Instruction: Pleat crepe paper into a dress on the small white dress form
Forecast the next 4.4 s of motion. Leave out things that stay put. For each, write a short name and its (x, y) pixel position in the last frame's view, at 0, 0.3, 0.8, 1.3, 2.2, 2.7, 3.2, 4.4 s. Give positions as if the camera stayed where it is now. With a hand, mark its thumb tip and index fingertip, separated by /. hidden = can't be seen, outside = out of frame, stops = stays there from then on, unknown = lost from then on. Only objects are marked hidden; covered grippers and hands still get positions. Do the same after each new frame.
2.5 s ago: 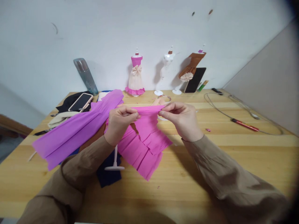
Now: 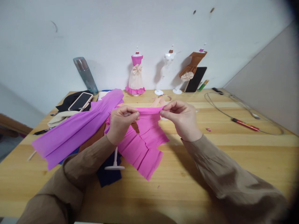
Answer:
right hand: (159, 111)/(163, 111) (159, 112)/(158, 108) (158, 112)/(156, 111) (157, 113)/(158, 113) (159, 112)/(158, 111) (159, 112)/(161, 112) (158, 112)/(157, 108) (160, 111)/(158, 109)

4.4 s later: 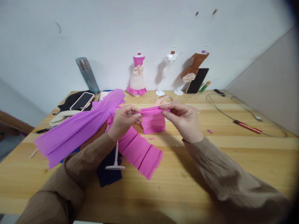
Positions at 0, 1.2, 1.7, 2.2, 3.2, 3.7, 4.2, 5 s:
pink crepe paper piece: (152, 119) (149, 118) (150, 116) (150, 117) (151, 114) (154, 114) (153, 111) (151, 113)
right hand: (161, 111)/(160, 109) (161, 112)/(159, 111) (159, 113)/(162, 115) (160, 113)/(158, 111) (159, 114)/(162, 116) (162, 112)/(164, 116) stops

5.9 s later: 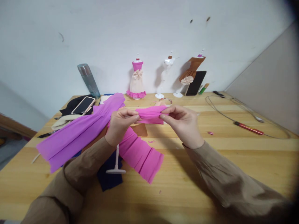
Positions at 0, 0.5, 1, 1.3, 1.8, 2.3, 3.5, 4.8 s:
pink crepe paper piece: (150, 114) (150, 117) (148, 117) (148, 118) (152, 131) (155, 137) (151, 135) (155, 132)
small white dress form with purple pleats: (117, 153) (117, 153) (117, 153) (117, 153) (117, 153) (117, 153) (117, 153) (118, 138)
left hand: (141, 116)/(138, 115) (142, 118)/(140, 112) (137, 118)/(137, 119) (139, 120)/(137, 120) (141, 125)/(138, 126) (149, 132)/(149, 136) (149, 131)/(146, 136) (128, 127)/(113, 128)
right hand: (159, 115)/(162, 115) (160, 115)/(162, 112) (158, 116)/(160, 118) (158, 118)/(162, 120) (159, 122)/(165, 123) (154, 130)/(159, 130) (147, 129)/(153, 132) (153, 122)/(158, 126)

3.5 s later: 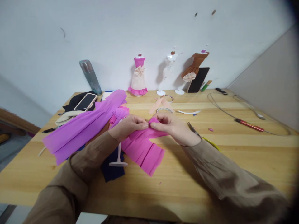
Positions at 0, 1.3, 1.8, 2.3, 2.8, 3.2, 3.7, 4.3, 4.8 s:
pink crepe paper piece: (152, 129) (156, 126) (157, 126) (172, 120) (179, 128) (168, 122) (162, 120) (167, 121) (167, 120)
small white dress form with purple pleats: (120, 146) (120, 132) (127, 127) (137, 118) (148, 116) (150, 115) (153, 115) stops
left hand: (151, 126)/(148, 131) (130, 122)/(116, 123) unknown
right hand: (150, 123)/(155, 127) (155, 117)/(159, 121) (155, 117)/(159, 121) (173, 116)/(179, 122) (172, 111)/(180, 117) (164, 106)/(168, 111) (164, 103)/(171, 112) (168, 103)/(175, 112) (167, 103)/(176, 113)

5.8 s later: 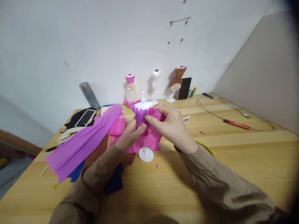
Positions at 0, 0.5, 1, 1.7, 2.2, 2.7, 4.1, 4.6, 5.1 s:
pink crepe paper piece: (153, 128) (152, 128) (152, 127) (154, 130) (152, 132) (153, 133) stops
small white dress form with purple pleats: (144, 126) (143, 126) (142, 126) (143, 129) (143, 133) (143, 133) (145, 136) stops
left hand: (146, 122)/(149, 115) (141, 119)/(146, 117) (142, 120)/(145, 120) (147, 125)/(149, 121) (145, 128)/(150, 118) (144, 129)/(149, 120) (145, 133)/(151, 121) (151, 139)/(151, 126) (151, 138)/(151, 125)
right hand: (147, 116)/(154, 122) (146, 116)/(151, 121) (147, 115)/(150, 119) (146, 118)/(156, 123) (146, 120)/(151, 124) (146, 123)/(157, 127) (147, 123)/(162, 128) (146, 123)/(160, 128) (147, 124)/(162, 129)

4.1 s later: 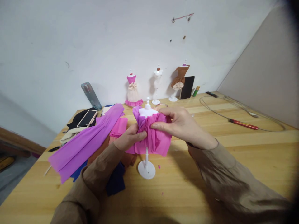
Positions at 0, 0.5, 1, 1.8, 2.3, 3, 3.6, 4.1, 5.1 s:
small white dress form with purple pleats: (147, 136) (147, 136) (147, 136) (144, 142) (145, 142) (147, 142) (147, 141) (147, 139) (149, 138)
left hand: (147, 133)/(154, 122) (154, 140)/(154, 126) (153, 138)/(154, 125) (144, 133)/(150, 128) (149, 133)/(154, 128) (153, 133)/(157, 128) (157, 136)/(157, 129) (160, 134)/(155, 129) (149, 124)/(147, 132)
right hand: (149, 123)/(165, 128) (148, 123)/(162, 128) (149, 124)/(165, 129) (153, 118)/(162, 126) (149, 128)/(157, 131) (151, 124)/(159, 129) (150, 124)/(162, 131) (144, 129)/(155, 127) (147, 126)/(163, 129)

